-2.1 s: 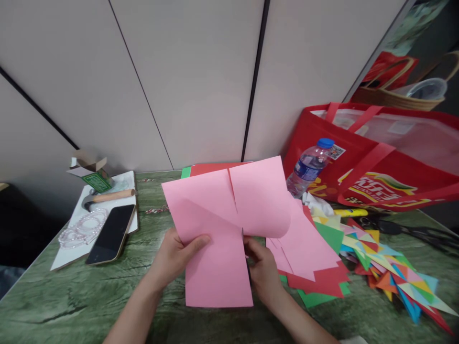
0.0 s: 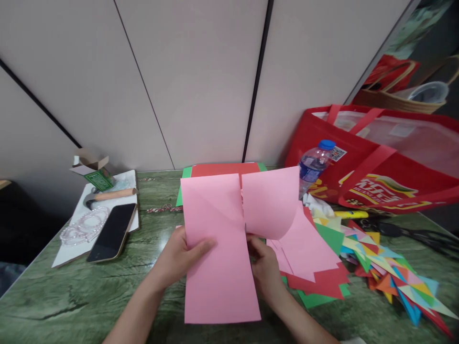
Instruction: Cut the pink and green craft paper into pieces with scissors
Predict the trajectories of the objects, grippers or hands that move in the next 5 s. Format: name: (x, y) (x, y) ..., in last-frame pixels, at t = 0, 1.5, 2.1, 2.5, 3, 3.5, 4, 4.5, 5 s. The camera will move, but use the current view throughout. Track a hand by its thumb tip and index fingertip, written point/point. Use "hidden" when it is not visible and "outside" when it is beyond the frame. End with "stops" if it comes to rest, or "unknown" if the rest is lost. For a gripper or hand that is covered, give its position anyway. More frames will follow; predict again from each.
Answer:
black-handled scissors: (248, 241) hidden (272, 235) (247, 246) (294, 219) (276, 227) (254, 224) (252, 219) (266, 214)
pink paper sheet: (221, 244) (217, 248) (204, 224) (215, 230) (276, 210) (283, 211) stops
pink paper offcut: (271, 201) (250, 198) (260, 195) (249, 182) stops
creased pink paper sheet: hidden hidden (238, 241) (238, 241) (211, 242) (211, 242) (212, 245) (211, 240) (214, 249)
left hand: (215, 241)/(212, 245) (215, 241)/(214, 241) (204, 221)/(202, 223) (216, 226)/(213, 224) (212, 278)/(216, 223) (211, 263)/(216, 224) (212, 259)/(213, 222) (206, 248)/(211, 219) (207, 240)/(207, 230)
right hand: (235, 257)/(233, 246) (234, 254)/(238, 251) (259, 226)/(258, 230) (233, 244)/(240, 238) (289, 220)/(293, 212) (270, 222)/(272, 213) (247, 221)/(247, 212) (238, 216)/(242, 209) (252, 211)/(257, 206)

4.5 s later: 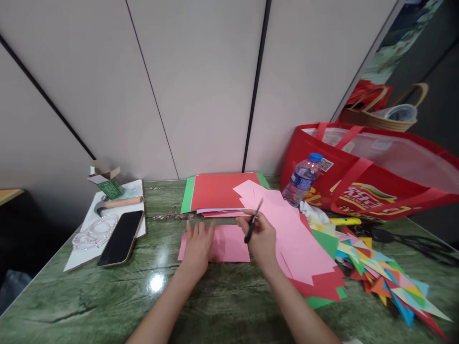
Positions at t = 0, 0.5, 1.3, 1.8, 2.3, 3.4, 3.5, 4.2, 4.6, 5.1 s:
black-handled scissors: (252, 223) (265, 218) (264, 219) (262, 220) (239, 234) (271, 215) (270, 216) (231, 252) stops
creased pink paper sheet: (215, 244) (218, 252) (216, 252) (200, 235) (206, 227) (223, 207) (215, 199) (202, 189) (208, 191) (208, 191)
left hand: (210, 253)/(215, 225) (211, 245)/(211, 236) (216, 254)/(221, 237) (192, 221)/(195, 215) (198, 216)/(202, 216) (201, 218)/(201, 220) (193, 213)/(193, 216) (184, 209)/(183, 218) (187, 212)/(188, 220) (187, 213)/(188, 222)
right hand: (240, 219)/(244, 214) (253, 215)/(257, 211) (250, 217)/(255, 212) (252, 213)/(251, 211) (225, 233)/(225, 228) (256, 213)/(262, 209) (256, 212)/(262, 205) (217, 260)/(220, 250) (221, 253)/(221, 247) (221, 256)/(221, 247)

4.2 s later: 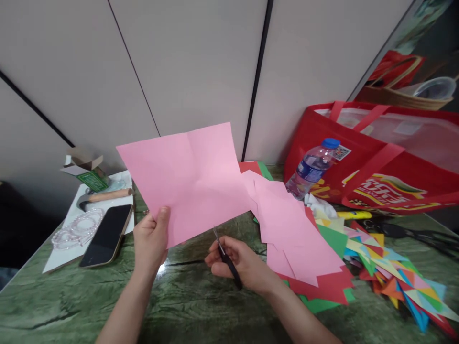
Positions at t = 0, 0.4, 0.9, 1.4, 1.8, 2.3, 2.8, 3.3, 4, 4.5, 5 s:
left hand: (171, 208)/(171, 218) (175, 211)/(177, 220) (175, 212)/(177, 222) (174, 212)/(177, 221) (175, 212)/(177, 221) (175, 212)/(176, 223) (176, 212)/(177, 222) (177, 211)/(176, 222) (175, 214)/(176, 226) stops
right hand: (210, 270)/(214, 254) (215, 261)/(215, 251) (215, 264)/(215, 251) (214, 264)/(214, 251) (215, 265)/(214, 252) (214, 264)/(215, 252) (214, 264)/(215, 252) (212, 264)/(215, 254) (212, 268)/(216, 257) (210, 275)/(216, 259) (210, 268)/(216, 262)

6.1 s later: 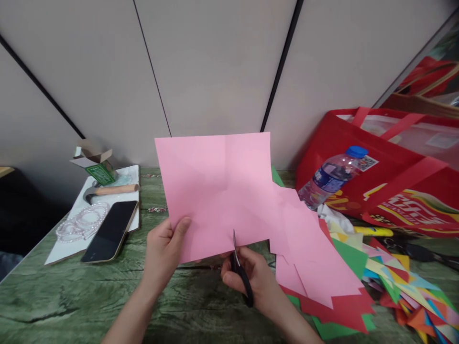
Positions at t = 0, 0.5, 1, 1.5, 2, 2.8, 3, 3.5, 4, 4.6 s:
creased pink paper sheet: (219, 196) (220, 195) (219, 195) (219, 194) (229, 202) (230, 202) (230, 202) (230, 202) (230, 201) (233, 204)
left hand: (188, 220)/(188, 233) (186, 220)/(187, 234) (186, 220)/(188, 232) (187, 220)/(186, 235) (196, 223)/(195, 236) (198, 225)/(197, 235) (199, 226)/(198, 236) (201, 226)/(198, 237) (201, 225)/(198, 235) (201, 226)/(198, 239)
right hand: (220, 276)/(226, 266) (219, 277)/(224, 266) (219, 275)/(225, 267) (219, 272)/(225, 268) (223, 273)/(227, 270) (224, 275)/(229, 267) (223, 271)/(230, 272) stops

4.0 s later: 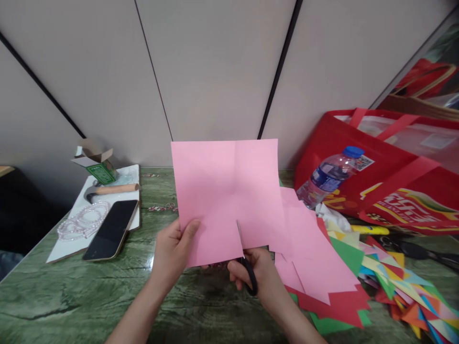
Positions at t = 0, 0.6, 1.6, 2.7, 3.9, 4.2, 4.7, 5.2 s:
black-handled scissors: (245, 262) (245, 264) (242, 271) (249, 284) (238, 283) (239, 280) (245, 270) (245, 265)
creased pink paper sheet: (229, 200) (231, 202) (218, 207) (214, 225) (219, 217) (222, 219) (220, 223) (220, 223)
left hand: (201, 222)/(198, 233) (200, 224)/(198, 237) (196, 220)/(196, 215) (198, 234)/(203, 232) (194, 235)/(198, 230) (197, 235)/(202, 231) (203, 236)/(207, 233) (204, 234)/(208, 231)
right hand: (226, 265)/(230, 269) (223, 265)/(229, 269) (218, 275)/(225, 265) outside/(207, 269) (216, 316)/(211, 244) (215, 298)/(212, 248) (222, 282)/(217, 249) (222, 272)/(220, 253)

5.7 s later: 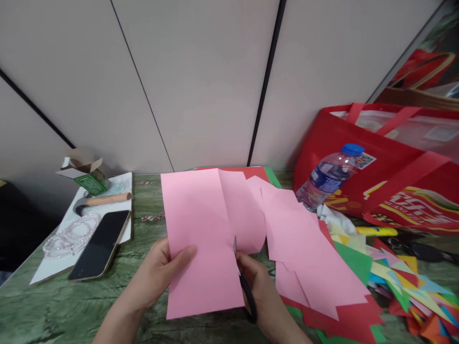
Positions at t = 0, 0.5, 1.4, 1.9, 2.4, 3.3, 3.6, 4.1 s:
black-handled scissors: (242, 279) (242, 277) (243, 280) (243, 280) (244, 283) (244, 286) stops
left hand: (197, 250)/(200, 251) (197, 250)/(202, 246) (197, 251)/(202, 249) (198, 251)/(200, 251) (198, 251)/(203, 246) (198, 251)/(201, 241) (197, 251)/(199, 245) (202, 256)/(202, 251)
right hand: (217, 292)/(216, 264) (217, 290)/(219, 268) (217, 293)/(223, 271) (217, 289)/(223, 273) (219, 281)/(224, 272) (217, 284)/(223, 278) (217, 283)/(225, 280) (216, 288)/(223, 272)

